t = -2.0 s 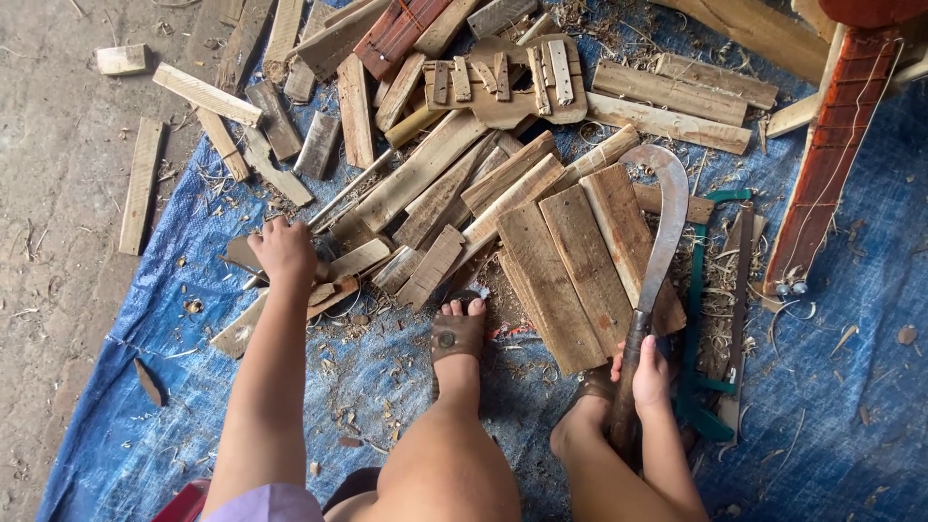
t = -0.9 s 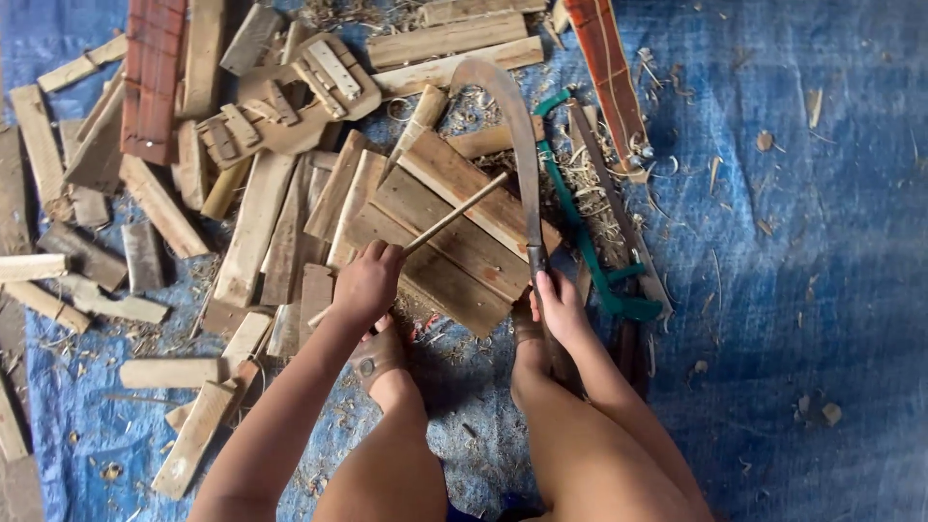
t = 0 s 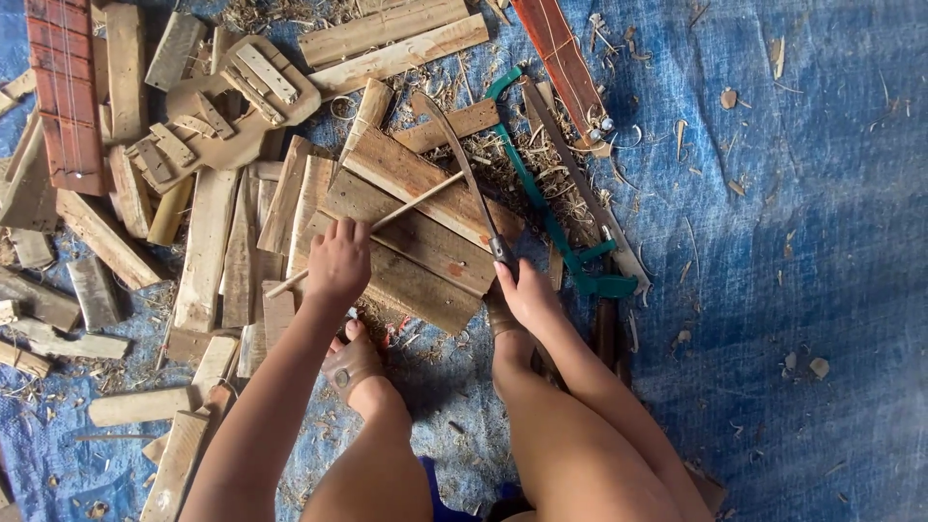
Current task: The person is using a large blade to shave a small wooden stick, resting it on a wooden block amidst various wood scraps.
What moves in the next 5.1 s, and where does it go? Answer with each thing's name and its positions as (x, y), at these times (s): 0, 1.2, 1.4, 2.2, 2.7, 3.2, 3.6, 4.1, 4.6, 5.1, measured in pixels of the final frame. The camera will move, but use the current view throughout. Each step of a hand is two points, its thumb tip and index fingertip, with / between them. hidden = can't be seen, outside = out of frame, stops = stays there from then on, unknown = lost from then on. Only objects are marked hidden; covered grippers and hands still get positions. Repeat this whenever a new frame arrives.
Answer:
large curved blade with dark handle: (490, 229) (491, 225) (489, 223) (491, 210) stops
left hand: (365, 243)/(361, 231) (397, 219)/(390, 212) (396, 220)/(392, 212) (400, 218)/(392, 213) (395, 217)/(391, 211) (400, 213)/(388, 210) stops
right hand: (495, 265)/(512, 275) (492, 259)/(514, 271) (498, 259)/(507, 276) (494, 245)/(509, 258) (495, 251)/(507, 268) (494, 253)/(517, 266) (490, 255)/(511, 265) (493, 256)/(510, 262) (497, 254)/(508, 268) (502, 256)/(512, 275)

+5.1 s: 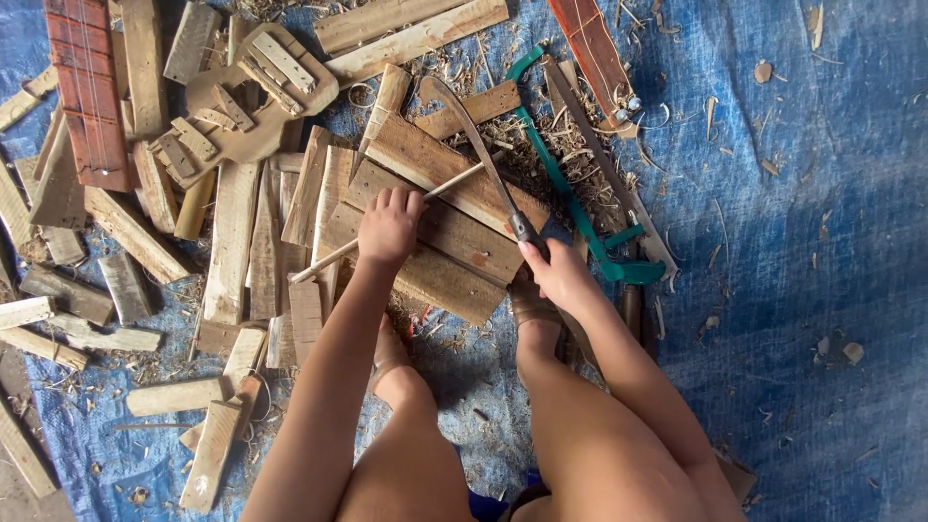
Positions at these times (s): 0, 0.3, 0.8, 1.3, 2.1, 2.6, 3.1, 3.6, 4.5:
large curved blade with dark handle: (509, 203) (511, 206) (510, 204) (569, 164) (504, 201) (506, 199) (507, 201) (529, 181) (507, 204)
right hand: (525, 249)/(535, 267) (525, 247)/(531, 279) (522, 246)/(544, 256) (563, 217)/(565, 234) (518, 238)/(519, 257) (514, 240)/(535, 250) (520, 235)/(522, 261) (533, 226)/(552, 236) (513, 246)/(534, 258)

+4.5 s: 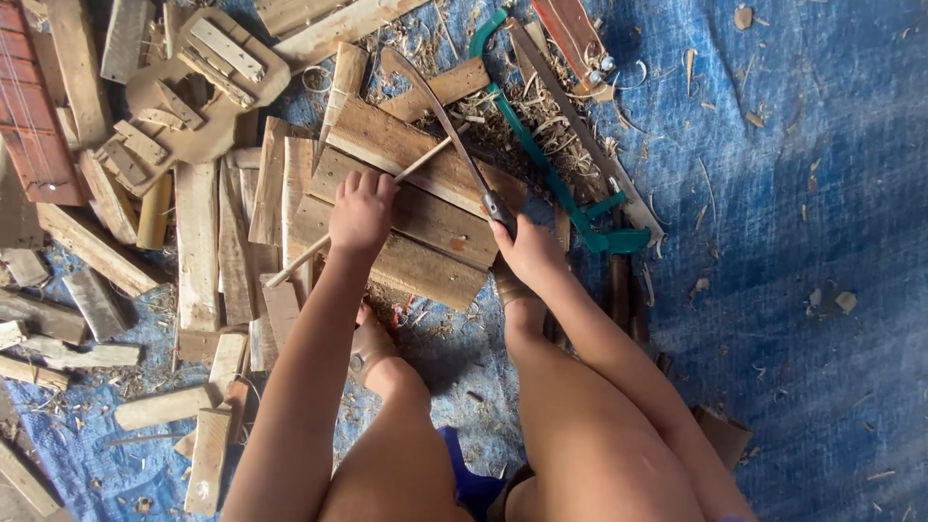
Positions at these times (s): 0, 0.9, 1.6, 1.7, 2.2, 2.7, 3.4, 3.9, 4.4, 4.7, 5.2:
large curved blade with dark handle: (481, 183) (481, 172) (479, 186) (481, 192) (478, 190) (476, 186) (481, 187) (480, 185) (490, 182) (507, 163) (489, 186)
right hand: (490, 227)/(514, 236) (499, 215)/(520, 230) (487, 232)/(510, 244) (497, 240)/(503, 258) (498, 237)/(504, 261) (494, 238)/(503, 253) (499, 244)/(513, 233) (492, 244)/(507, 234) (497, 242)/(513, 231) (513, 226)/(527, 222) (500, 243)/(520, 237)

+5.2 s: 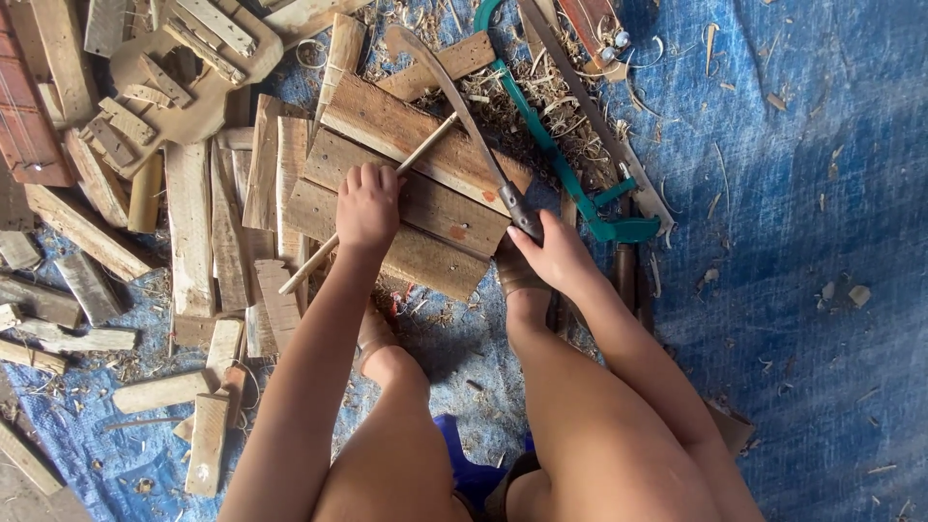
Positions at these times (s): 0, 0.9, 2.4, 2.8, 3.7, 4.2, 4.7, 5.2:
large curved blade with dark handle: (499, 174) (521, 161) (496, 183) (492, 185) (511, 162) (496, 181) (496, 185) (520, 158)
right hand: (510, 234)/(530, 228) (525, 224)/(549, 212) (508, 242)/(534, 240) (504, 245)/(523, 241) (519, 225)/(544, 219) (508, 239)/(535, 237) (509, 243)/(517, 246) (524, 221)/(550, 207)

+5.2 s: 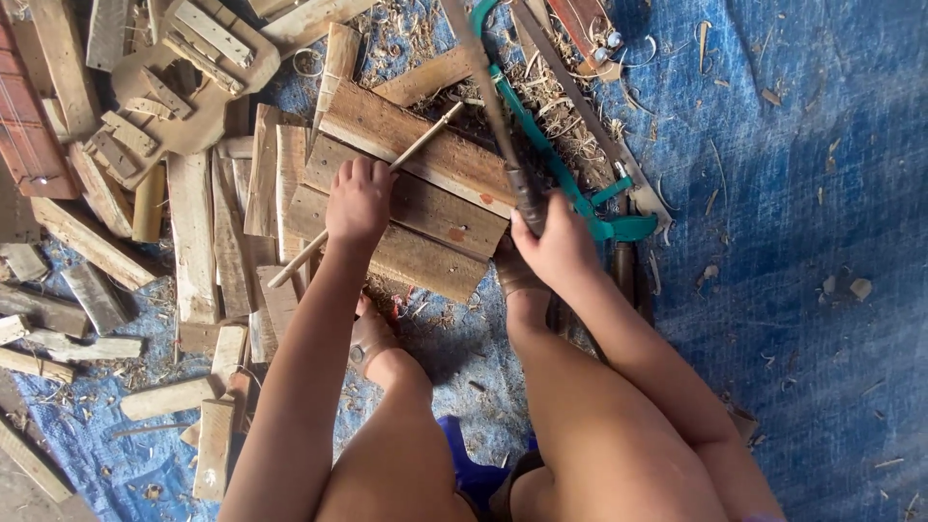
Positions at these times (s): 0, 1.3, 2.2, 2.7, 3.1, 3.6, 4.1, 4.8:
large curved blade with dark handle: (510, 157) (493, 175) (487, 175) (486, 181) (489, 184) (500, 181) (499, 184) (493, 186)
thin wooden stick: (365, 194) (361, 200) (359, 203) (359, 202) (359, 205) (365, 200) (358, 197) (347, 204)
left hand: (397, 180)/(376, 178) (399, 178)/(380, 176) (400, 180)/(381, 179) (399, 182)/(379, 179) (399, 184)/(376, 184) (396, 184)/(375, 182) (399, 193)/(387, 153) (392, 187)/(387, 154)
right hand: (515, 219)/(541, 204) (502, 238)/(526, 236) (499, 233)/(521, 234) (496, 239)/(514, 242) (502, 241)/(512, 241) (506, 238)/(513, 247) (507, 240)/(518, 241) (503, 243)/(520, 242)

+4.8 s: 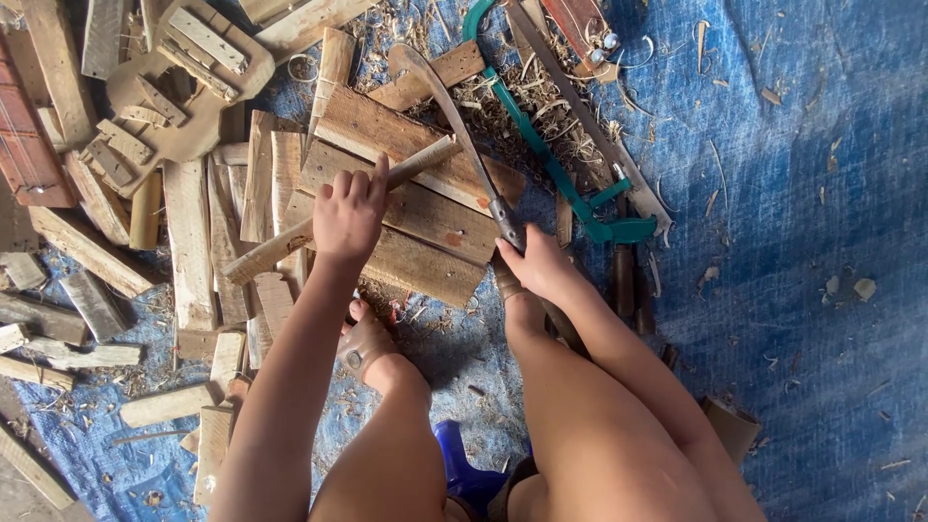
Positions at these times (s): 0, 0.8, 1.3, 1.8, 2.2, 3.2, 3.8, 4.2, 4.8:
thin wooden stick: (344, 209) (352, 211) (354, 211) (354, 211) (361, 207) (348, 206) (359, 209) (394, 213) (384, 210)
left hand: (389, 191)/(383, 158) (390, 191)/(388, 172) (392, 191)/(388, 173) (389, 191)/(389, 171) (389, 192)/(388, 171) (391, 192)/(384, 168) (393, 180)/(390, 182) (411, 189)/(414, 209) (420, 197)/(407, 196)

